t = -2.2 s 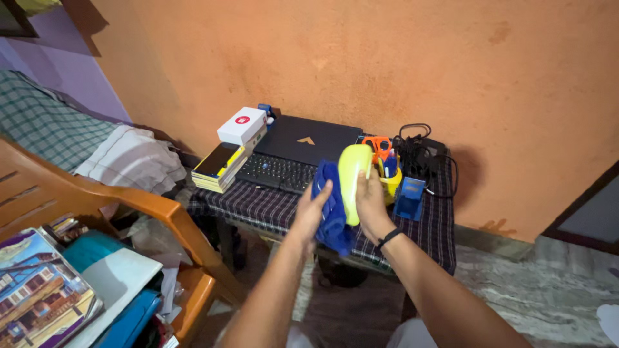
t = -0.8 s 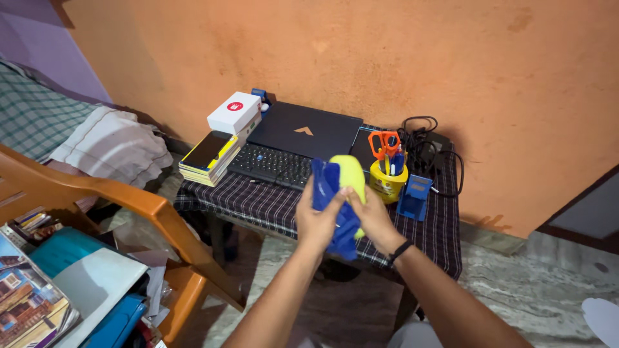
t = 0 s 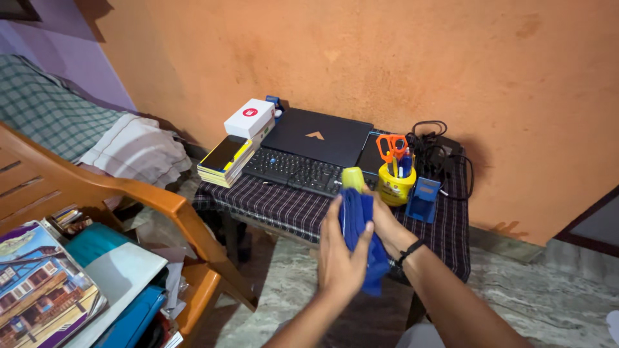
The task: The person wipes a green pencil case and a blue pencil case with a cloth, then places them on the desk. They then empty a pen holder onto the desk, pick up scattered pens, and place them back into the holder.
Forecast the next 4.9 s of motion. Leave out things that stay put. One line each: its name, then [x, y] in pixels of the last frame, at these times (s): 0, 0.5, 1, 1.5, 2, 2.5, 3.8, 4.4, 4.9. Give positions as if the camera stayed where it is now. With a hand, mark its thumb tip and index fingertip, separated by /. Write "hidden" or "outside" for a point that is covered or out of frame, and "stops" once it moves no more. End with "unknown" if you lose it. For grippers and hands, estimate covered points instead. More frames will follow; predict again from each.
green pencil case: [355, 184] [371, 217] [362, 258] [386, 207] [383, 205] [386, 207] [391, 242] [402, 222] [413, 221]
blue cloth with white stripes: [362, 235] [357, 217] [347, 206] [361, 255] [362, 253] [364, 255] [313, 162] stops
left hand: [368, 226]/[337, 197] [367, 226]/[348, 188] [354, 207]/[340, 176] [368, 240]/[344, 216] [365, 237]/[338, 219] [368, 242]/[346, 217] [380, 215]/[364, 199] [385, 217]/[375, 216] [411, 228]/[390, 230]
right hand: [365, 188]/[351, 198] [377, 197]/[355, 198] [358, 202]/[355, 206] [411, 196]/[384, 197] [410, 200]/[387, 199] [407, 200]/[387, 203] [381, 225]/[386, 223] [440, 222]/[442, 220] [430, 228]/[433, 218]

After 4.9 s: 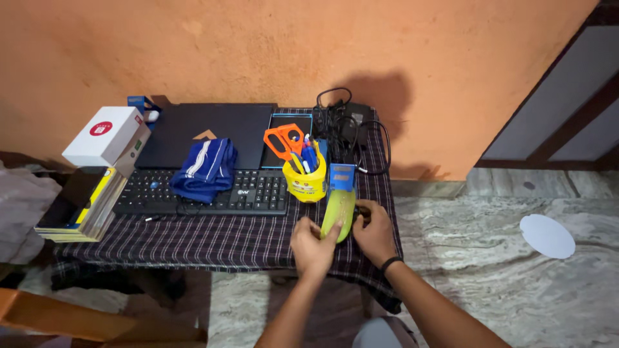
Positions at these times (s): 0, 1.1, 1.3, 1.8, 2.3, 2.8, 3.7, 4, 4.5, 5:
green pencil case: [339, 215] [374, 204] [378, 197] [379, 194] [379, 200] [380, 198] hidden hidden hidden hidden
left hand: [339, 224]/[317, 233] [378, 234]/[360, 208] [386, 227]/[369, 203] [385, 225]/[368, 201] [379, 234]/[362, 199] [323, 284]/[298, 249] outside outside outside outside
right hand: [359, 215]/[359, 202] [399, 211]/[403, 196] [399, 212]/[399, 198] [396, 211]/[395, 197] [397, 211]/[397, 199] [392, 204]/[398, 195] outside/[55, 324] outside outside outside

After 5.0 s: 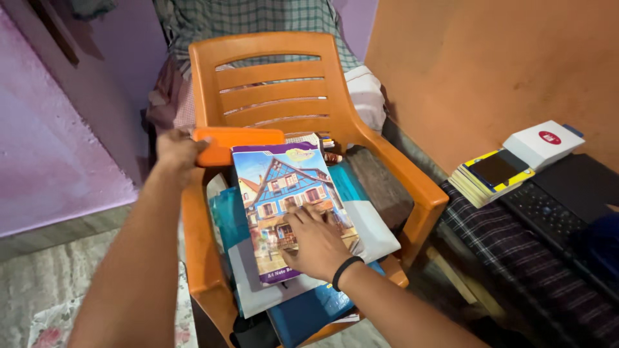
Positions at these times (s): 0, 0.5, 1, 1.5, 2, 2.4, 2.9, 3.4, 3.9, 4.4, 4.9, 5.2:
blue cloth with white stripes: [602, 246] [602, 246] [602, 246] [602, 246] outside [607, 236] outside outside outside outside outside outside
blue and orange pencil case: [238, 143] [297, 109] [585, 276] outside outside outside outside outside outside outside outside outside
left hand: [208, 141]/[194, 133] [254, 136]/[244, 109] outside/[556, 344] outside outside outside outside outside outside outside outside outside
right hand: [283, 253]/[287, 218] [311, 211]/[304, 200] [541, 240]/[522, 228] outside outside outside outside outside outside outside outside outside

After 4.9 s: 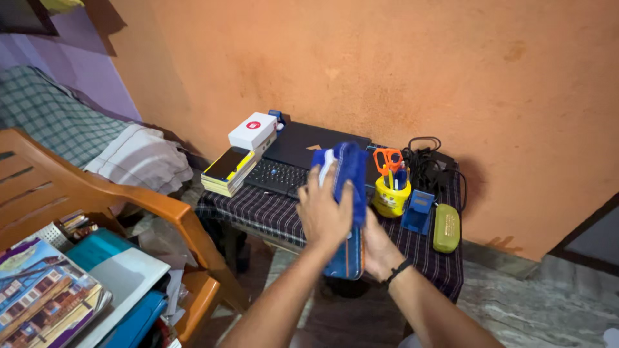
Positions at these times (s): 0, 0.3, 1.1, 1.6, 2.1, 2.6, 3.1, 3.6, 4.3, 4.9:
blue cloth with white stripes: [341, 181] [367, 233] [379, 209] [375, 231] [343, 200] [352, 216] [373, 213] [382, 207] [347, 205] [356, 203]
blue and orange pencil case: [347, 246] [366, 187] [373, 167] [377, 178] [367, 197] [369, 182] [361, 161] [375, 160] [363, 179] [373, 172]
left hand: [351, 188]/[334, 166] [374, 243]/[360, 211] [385, 206]/[367, 175] [379, 215]/[352, 196] [347, 183]/[339, 176] [360, 213]/[336, 188] [381, 210]/[358, 183] [390, 218]/[375, 188] [348, 198]/[329, 185] [357, 230]/[349, 194]
right hand: [361, 201]/[340, 200] [382, 184]/[362, 189] [380, 197]/[361, 192] [382, 174]/[364, 180] [386, 182]/[368, 188] [372, 184]/[374, 181] [371, 184]/[351, 184] [387, 174]/[358, 175] [379, 175]/[370, 182] [378, 180]/[373, 180]

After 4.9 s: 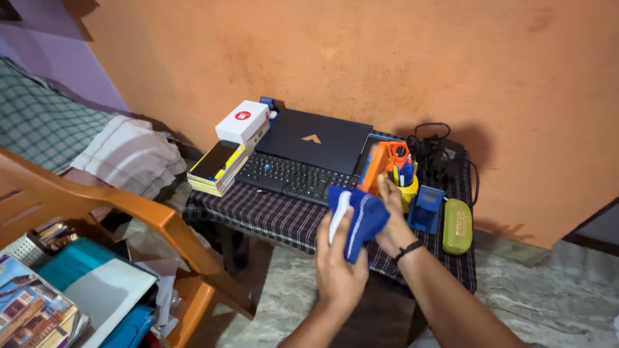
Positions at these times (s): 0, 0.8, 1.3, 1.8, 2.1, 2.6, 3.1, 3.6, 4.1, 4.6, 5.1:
blue cloth with white stripes: [357, 218] [363, 194] [338, 227] [347, 244] [341, 240] [342, 219] [349, 224] [321, 157] [321, 172] stops
blue and orange pencil case: [375, 174] [373, 228] [365, 218] [382, 199] [393, 194] [376, 233] [362, 247] [382, 241] [373, 241] [400, 234] [400, 237]
left hand: [359, 249]/[348, 209] [359, 215]/[350, 181] [339, 224]/[318, 207] [352, 248]/[320, 241] [336, 257]/[320, 228] [331, 219]/[352, 200] [332, 227]/[350, 203] [328, 164]/[311, 131] [365, 236]/[361, 215] [379, 225]/[364, 212] [378, 255]/[379, 223]
right hand: [381, 183]/[375, 182] [390, 184]/[361, 188] [374, 199]/[366, 203] [398, 194]/[388, 196] [399, 187]/[405, 175] [362, 253]/[356, 234] [365, 263]/[354, 245] [384, 259]/[372, 235] [379, 238]/[374, 214] [429, 257]/[443, 237] [448, 240]/[463, 224]

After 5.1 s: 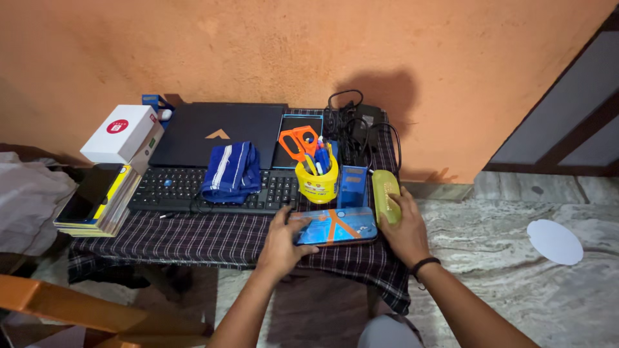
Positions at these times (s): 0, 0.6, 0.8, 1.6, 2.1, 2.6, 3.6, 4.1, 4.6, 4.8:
green pencil case: [386, 196] [388, 198] [389, 198] [388, 196] [387, 196] [394, 198] [420, 213] [407, 196] [421, 196] [379, 209]
blue and orange pencil case: [334, 226] [336, 236] [336, 238] [330, 227] [335, 227] [337, 228] [387, 229] [390, 218] [392, 215] [392, 188]
left hand: [314, 253]/[308, 216] [307, 259]/[311, 231] [307, 260]/[312, 232] [308, 251]/[305, 224] [310, 245]/[288, 207] [307, 246]/[288, 209] [398, 266]/[363, 242] [409, 265]/[380, 231] [411, 256]/[380, 223] [370, 234]/[339, 214]
right hand: [382, 215]/[393, 195] [386, 208]/[393, 200] [385, 208]/[395, 201] [378, 217]/[394, 197] [384, 216]/[396, 197] [393, 214]/[410, 194] [420, 232]/[436, 222] [420, 209]/[428, 199] [419, 212]/[436, 196] [388, 234]/[401, 207]

